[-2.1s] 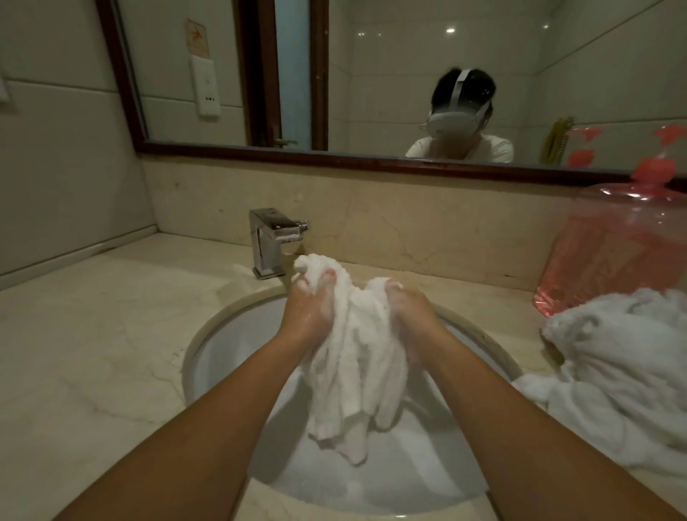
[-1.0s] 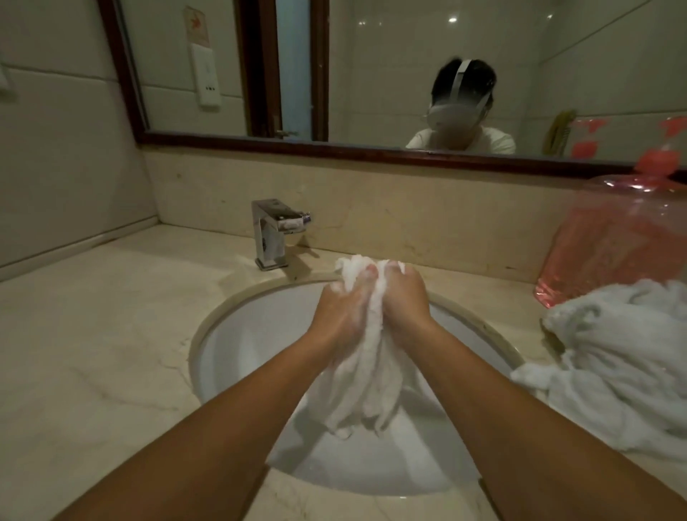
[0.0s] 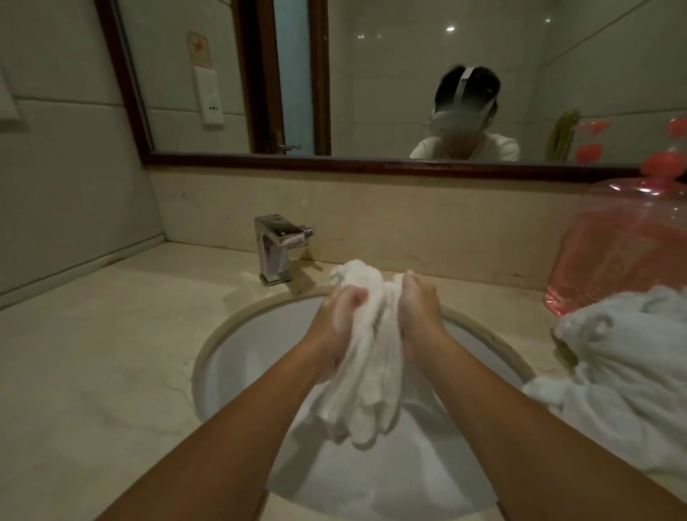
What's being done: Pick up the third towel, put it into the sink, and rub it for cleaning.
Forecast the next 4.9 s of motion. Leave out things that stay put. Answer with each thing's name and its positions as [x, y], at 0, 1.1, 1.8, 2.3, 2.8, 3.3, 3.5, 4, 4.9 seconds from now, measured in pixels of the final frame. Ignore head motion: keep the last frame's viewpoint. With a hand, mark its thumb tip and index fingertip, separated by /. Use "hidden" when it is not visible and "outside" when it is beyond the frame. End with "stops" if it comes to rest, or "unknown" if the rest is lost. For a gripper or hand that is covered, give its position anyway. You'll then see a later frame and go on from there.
white towel with dark embroidered emblem: [367, 354] [362, 348] [347, 333] [353, 348] [367, 339] [377, 349] [352, 346] [357, 348] [369, 350]
left hand: [360, 281]/[368, 296] [358, 264]/[362, 283] [333, 257]/[341, 278] [349, 270]/[336, 279] [342, 266]/[348, 269] [360, 271]/[358, 271] [341, 266]/[339, 271] [369, 276]/[354, 299] [367, 307]/[345, 278]
right hand: [403, 269]/[391, 282] [378, 263]/[371, 266] [365, 276]/[377, 274] [369, 281]/[377, 283] [390, 267]/[390, 269] [395, 267]/[392, 267] [374, 282]/[373, 282] [359, 304]/[354, 300] [372, 297]/[362, 300]

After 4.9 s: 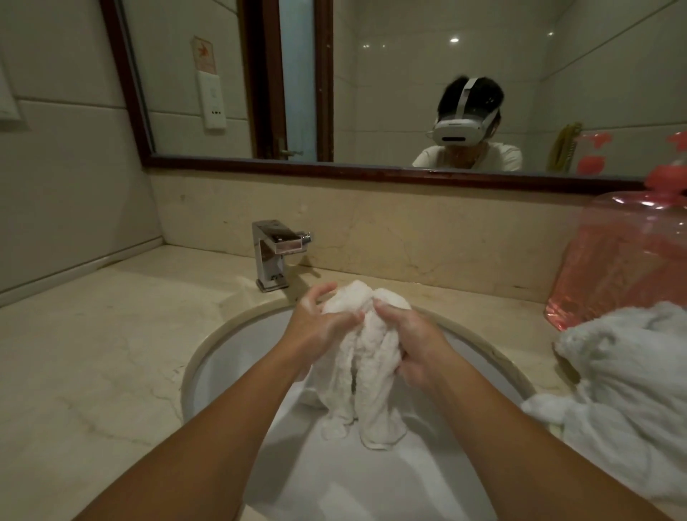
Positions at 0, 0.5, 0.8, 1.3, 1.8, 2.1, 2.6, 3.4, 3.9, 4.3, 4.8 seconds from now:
white towel with dark embroidered emblem: [365, 360] [359, 341] [363, 339] [354, 355] [376, 370] [362, 376] [362, 367] [364, 367] [353, 375] [364, 355] [350, 376]
left hand: [364, 316]/[342, 285] [344, 264]/[337, 280] [330, 259]/[329, 273] [344, 261]/[358, 285] [372, 280]/[385, 309] [340, 267]/[387, 294] [361, 278]/[364, 308] [364, 285]/[375, 312] [353, 277]/[354, 290] [327, 256]/[335, 265] [343, 279]/[355, 284]
right hand: [370, 305]/[359, 308] [375, 289]/[380, 278] [398, 274]/[400, 269] [373, 275]/[358, 285] [383, 276]/[374, 285] [365, 273]/[365, 286] [385, 255]/[361, 277] [386, 254]/[375, 260] [364, 291]/[356, 298] [408, 265]/[394, 270] [370, 281]/[356, 290]

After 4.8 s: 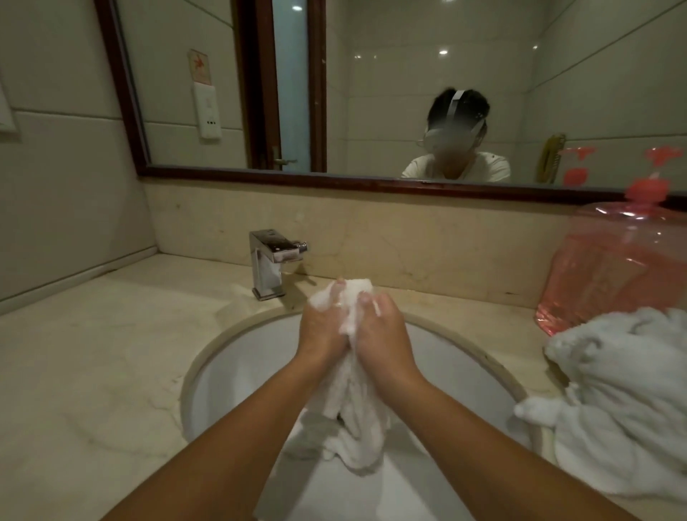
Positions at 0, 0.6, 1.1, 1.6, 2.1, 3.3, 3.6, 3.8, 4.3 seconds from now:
white towel with dark embroidered emblem: [348, 385] [351, 389] [352, 378] [359, 366] [347, 378] [344, 370] [356, 375] [359, 361] [341, 378]
left hand: [341, 289]/[352, 294] [335, 302]/[331, 293] [324, 270]/[348, 310] [348, 282]/[350, 282] [330, 267]/[346, 290] [333, 299]/[356, 302] [390, 312]/[347, 276] [332, 272]/[340, 295] [323, 277]/[339, 289]
right hand: [367, 291]/[353, 299] [366, 296]/[354, 312] [362, 289]/[367, 311] [368, 288]/[372, 284] [368, 285]/[361, 283] [346, 295]/[356, 296] [374, 285]/[371, 293] [392, 282]/[386, 284] [366, 282]/[358, 286]

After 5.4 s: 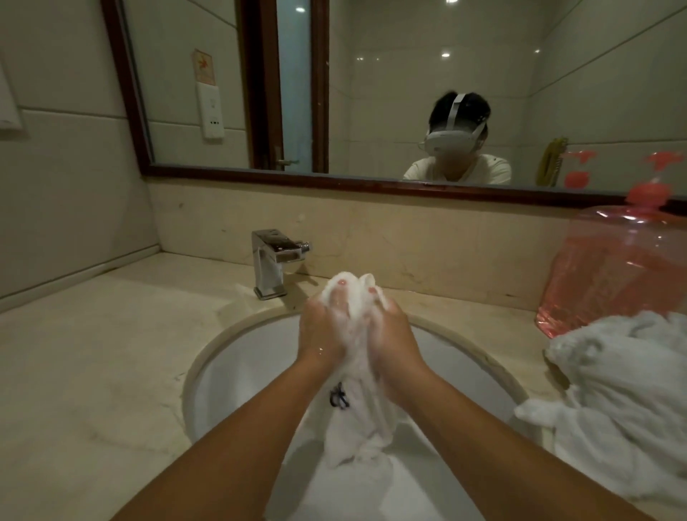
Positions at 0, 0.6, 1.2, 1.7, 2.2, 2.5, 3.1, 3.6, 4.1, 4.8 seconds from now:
white towel with dark embroidered emblem: [356, 376] [356, 362] [349, 362] [348, 370] [354, 378] [358, 367] [358, 358] [354, 380] [350, 371] [358, 361]
left hand: [342, 281]/[355, 300] [360, 290]/[356, 290] [322, 265]/[349, 303] [336, 276]/[350, 311] [347, 290]/[344, 303] [361, 291]/[334, 271] [310, 271]/[323, 293] [332, 278]/[340, 291] [333, 287]/[352, 298] [343, 289]/[352, 305]
right hand: [364, 287]/[347, 302] [364, 304]/[357, 310] [375, 292]/[373, 293] [369, 283]/[360, 294] [358, 289]/[357, 302] [378, 283]/[358, 297] [398, 277]/[390, 289] [366, 292]/[359, 298] [339, 312]/[358, 298] [383, 287]/[375, 295]

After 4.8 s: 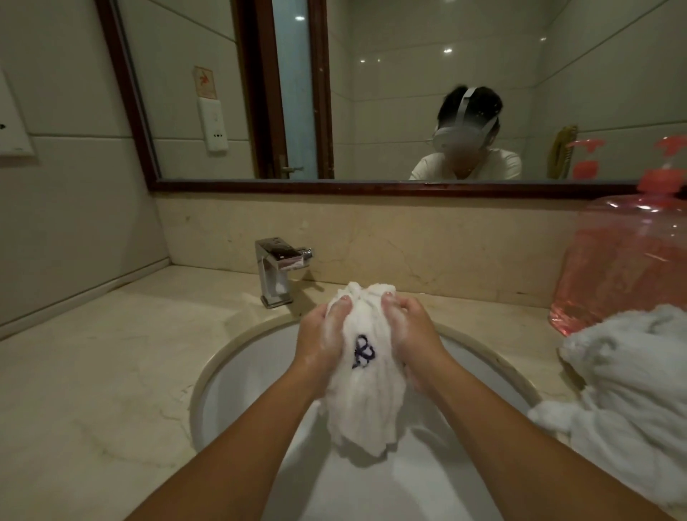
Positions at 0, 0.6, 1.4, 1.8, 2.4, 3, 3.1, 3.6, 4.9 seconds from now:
white towel with dark embroidered emblem: [365, 367] [369, 389] [340, 384] [368, 360] [371, 370] [369, 364] [353, 357] [360, 368] [364, 360]
left hand: [346, 295]/[357, 310] [351, 294]/[360, 308] [318, 283]/[325, 319] [356, 296]/[367, 309] [354, 288]/[360, 304] [353, 296]/[365, 307] [338, 289]/[347, 307] [340, 282]/[369, 322] [367, 290]/[365, 295]
right hand: [387, 291]/[380, 300] [390, 283]/[383, 296] [342, 315]/[352, 317] [376, 287]/[377, 285] [391, 289]/[390, 298] [390, 285]/[391, 294] [364, 306]/[372, 310] [361, 302]/[359, 317] [383, 278]/[365, 293]

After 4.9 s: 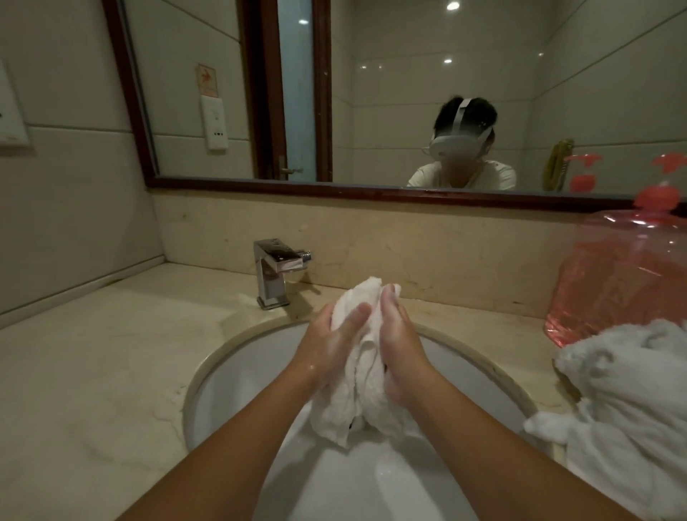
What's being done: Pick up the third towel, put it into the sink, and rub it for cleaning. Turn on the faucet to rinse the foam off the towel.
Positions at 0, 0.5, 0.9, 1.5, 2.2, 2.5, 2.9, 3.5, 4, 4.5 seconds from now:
white towel with dark embroidered emblem: [360, 365] [350, 373] [350, 361] [351, 386] [337, 371] [284, 277] [261, 314] [269, 315] [259, 299] [280, 373]
left hand: [366, 295]/[362, 299] [349, 297]/[356, 310] [301, 280]/[343, 302] [338, 284]/[353, 306] [307, 290]/[324, 311] [253, 189]/[270, 242] [273, 230]/[246, 261] [276, 232]/[250, 265] [266, 227]/[264, 265] [260, 296]/[284, 325]
right hand: [381, 283]/[362, 298] [374, 285]/[361, 296] [391, 292]/[376, 310] [368, 307]/[351, 314] [343, 300]/[332, 305] [311, 252]/[306, 258] [308, 246]/[313, 257] [320, 256]/[320, 267] [316, 233]/[314, 269] [302, 292]/[301, 325]

